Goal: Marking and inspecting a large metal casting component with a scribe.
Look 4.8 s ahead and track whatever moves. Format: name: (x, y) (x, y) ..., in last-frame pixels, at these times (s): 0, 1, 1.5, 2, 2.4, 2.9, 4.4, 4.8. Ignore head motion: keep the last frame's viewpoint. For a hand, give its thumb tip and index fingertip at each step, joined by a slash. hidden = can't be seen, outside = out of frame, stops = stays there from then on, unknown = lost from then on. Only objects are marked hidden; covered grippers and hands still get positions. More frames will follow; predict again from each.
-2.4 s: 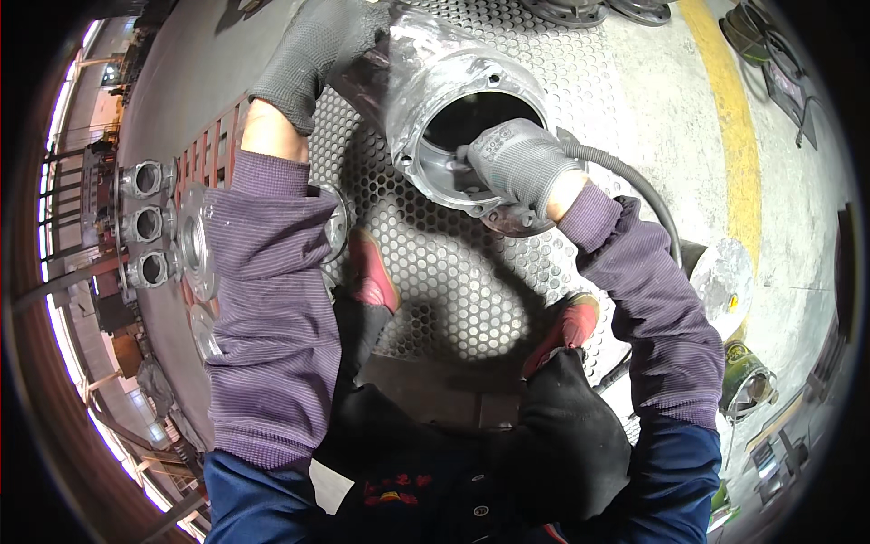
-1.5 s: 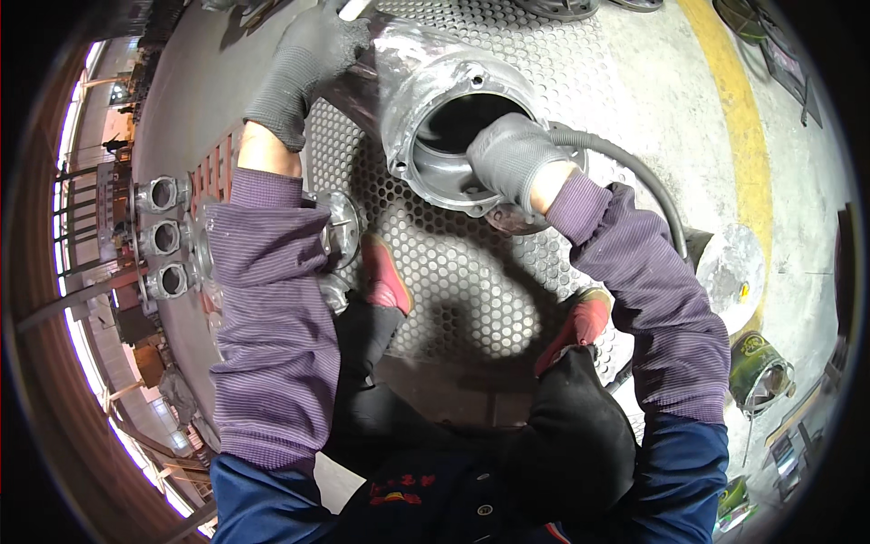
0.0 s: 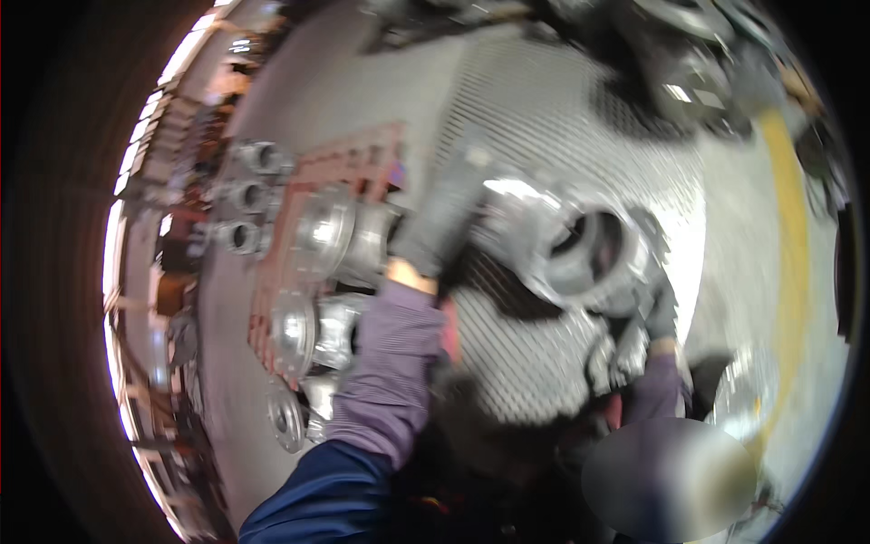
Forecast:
large flanged metal casting: (564, 245) (528, 285) (530, 291) (528, 296) (520, 299) (500, 287) (543, 298) (548, 298)
pen-shaped metal scribe tool with hose: hidden (622, 211) (648, 276) (639, 305) (632, 327) (594, 354) hidden hidden
left hand: (488, 176)/(493, 170) (424, 281)/(448, 279) (432, 253)/(436, 259) (435, 240)/(426, 242) (431, 227)/(437, 235) (421, 216)/(419, 230) (446, 230)/(443, 232) (444, 230)/(443, 233)
right hand: (646, 288)/(656, 269) (605, 248)/(608, 230) (635, 305)/(633, 288) (623, 349)/(620, 337) (633, 344)/(624, 339) (597, 373)/(591, 349) (648, 372)/(651, 352) (671, 378)/(673, 356)

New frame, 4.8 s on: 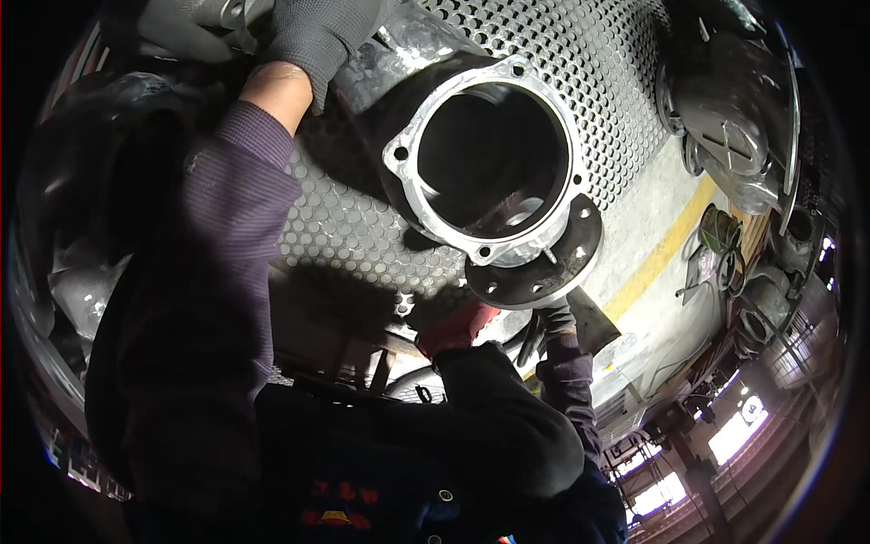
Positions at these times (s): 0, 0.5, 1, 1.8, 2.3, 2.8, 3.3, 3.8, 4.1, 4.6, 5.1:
large flanged metal casting: (476, 160) (478, 161) (484, 169) (443, 160) (441, 138) (464, 147) stops
pen-shaped metal scribe tool with hose: hidden hidden hidden hidden (520, 221) (507, 214) (496, 211) (486, 229) (495, 239) (507, 235) (530, 240)
left hand: outside outside outside outside outside (303, 172)/(294, 153) (316, 220)/(332, 198) (346, 249)/(343, 219) (355, 256)/(350, 226) (370, 273)/(365, 242) (375, 272)/(371, 241)
right hand: (525, 280)/(531, 259) (532, 302)/(536, 283) (547, 314)/(549, 297) (493, 270)/(498, 247) (514, 252)/(519, 221) (500, 248)/(491, 224) (498, 236)/(487, 222) (500, 241)/(490, 227) (510, 245)/(498, 234) (508, 253)/(495, 242) (537, 252)/(518, 246)

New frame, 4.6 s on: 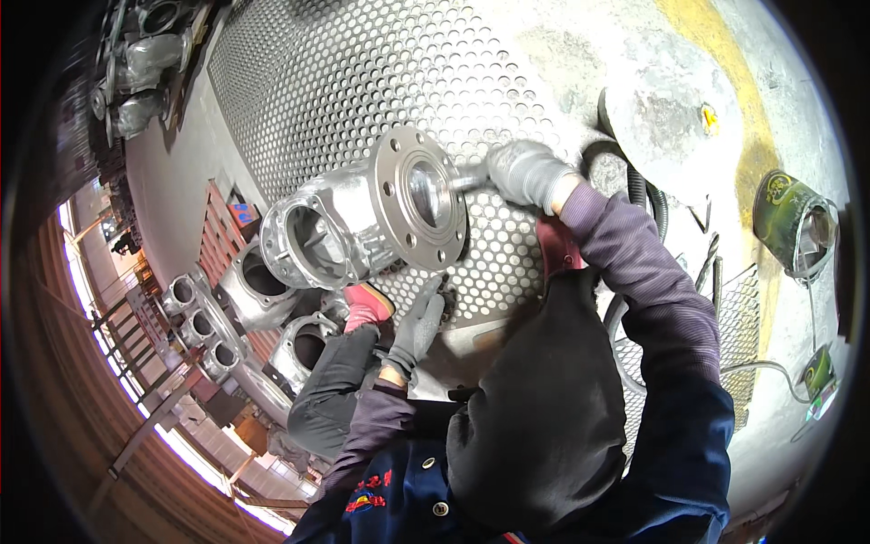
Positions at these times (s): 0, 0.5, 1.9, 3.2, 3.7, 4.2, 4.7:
pen-shaped metal scribe tool with hose: (469, 178) (460, 168) (464, 189) (458, 182) (444, 177) (460, 188) (460, 199)
left hand: (437, 298)/(437, 280) (440, 295)/(441, 276) (449, 295)/(448, 276) (449, 297)/(449, 278) (450, 296)/(450, 279) (452, 290)/(452, 283) (452, 286)/(450, 284)
right hand: (477, 190)/(487, 184) (469, 168)/(478, 174) (493, 182)/(472, 180) (483, 185)/(462, 187) (467, 197)/(455, 194) (479, 185)/(466, 184) (500, 181)/(469, 183)

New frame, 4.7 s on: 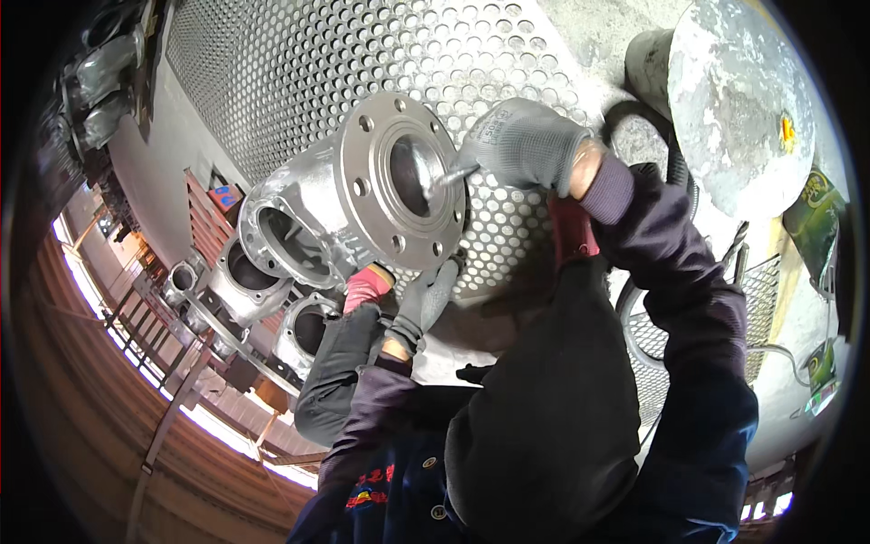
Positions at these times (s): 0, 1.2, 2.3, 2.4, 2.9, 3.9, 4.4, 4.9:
large flanged metal casting: (333, 201) (333, 201) (333, 201) (333, 201) (333, 201) (335, 200) (355, 184) (364, 172)
pen-shaped metal scribe tool with hose: (455, 177) (429, 157) (332, 218) (298, 257) (309, 215) (237, 518) (270, 377) (281, 317)
left hand: (452, 266)/(451, 260) (419, 262)/(429, 251) (281, 225)/(272, 227) (282, 232)/(272, 233) (285, 229)/(283, 233) (284, 255)/(308, 228) (389, 268)/(411, 257) (405, 275)/(413, 255)
right hand: (503, 154)/(465, 156) (452, 163)/(430, 164) (408, 277)/(376, 215) (329, 261)/(313, 242) (315, 227)/(326, 204) outside (280, 405)/(260, 374) (266, 316)/(258, 312)

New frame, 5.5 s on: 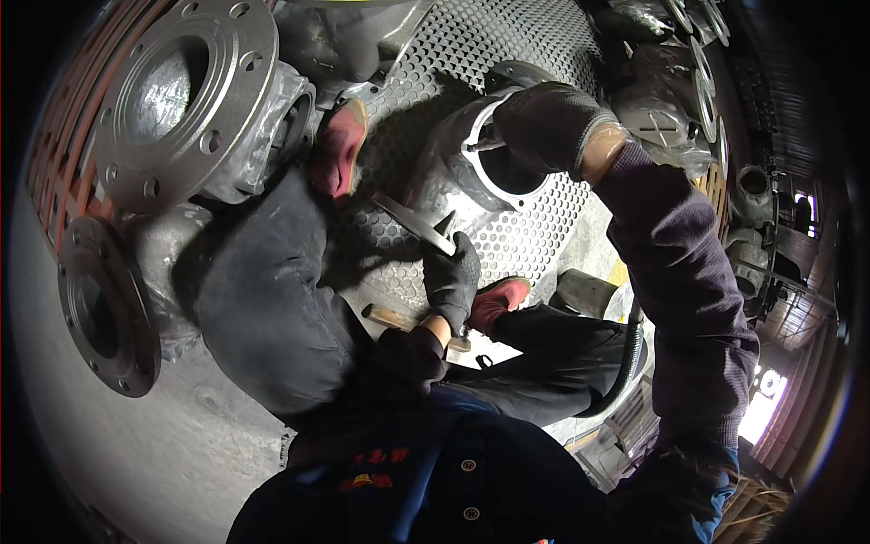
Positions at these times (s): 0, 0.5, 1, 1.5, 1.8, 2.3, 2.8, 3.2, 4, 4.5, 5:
large flanged metal casting: (469, 160) (474, 158) (490, 163) (484, 161) (483, 163) (498, 164) (481, 156) (485, 161) (479, 163) (492, 163) (481, 161)
pen-shaped metal scribe tool with hose: (487, 144) (495, 141) (581, 236) (526, 228) (500, 218) (492, 214) (551, 189) (545, 197) (545, 204) (561, 177) (592, 154)
left hand: (457, 233)/(436, 234) (440, 235)/(421, 234) (441, 221)/(433, 216) (401, 202)/(408, 203) (393, 201)/(404, 200) (410, 199)/(425, 192) (379, 206)/(382, 203) (367, 190)/(367, 184) (367, 197)/(364, 185) (387, 191)/(386, 193) (396, 202)/(386, 200)
right hand: (517, 139)/(518, 130) (503, 146)/(499, 136) (599, 269)/(585, 234) (532, 275)/(537, 234) (508, 263)/(512, 229) (490, 267)/(494, 237) (564, 220)/(560, 191) (566, 220)/(552, 202) (564, 237)/(556, 220) (581, 191)/(575, 180) (614, 199)/(598, 169)

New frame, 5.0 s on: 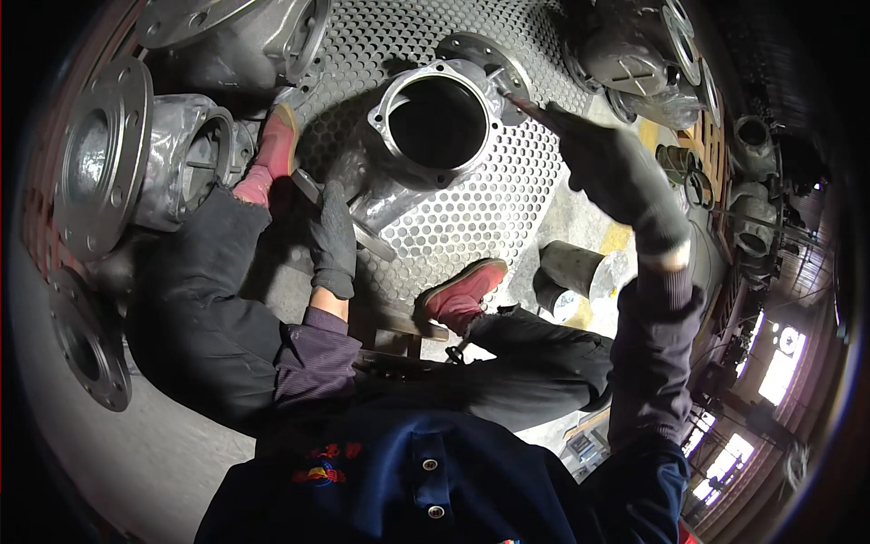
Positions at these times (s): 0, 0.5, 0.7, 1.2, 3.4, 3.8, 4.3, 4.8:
large flanged metal casting: (424, 139) (442, 145) (456, 147) (493, 172) (533, 216) (533, 216) (533, 216) (479, 174)
pen-shaped metal scribe tool with hose: (530, 109) (493, 261) (489, 256) (539, 255) (475, 133) (460, 131) (476, 220) (493, 250)
left hand: (346, 194)/(340, 193) (318, 185)/(321, 182) (316, 183)/(316, 175) (454, 245)/(486, 245) (337, 188)/(368, 182) (334, 185)/(362, 180) (308, 180)/(332, 170) (285, 90)/(294, 89)
right hand: (567, 159)/(540, 125) (495, 292)/(478, 269) (489, 287)/(472, 264) (536, 277)/(526, 260) (447, 160)/(434, 143) (442, 164)/(446, 166) (487, 257)/(475, 220) (490, 272)/(476, 253)

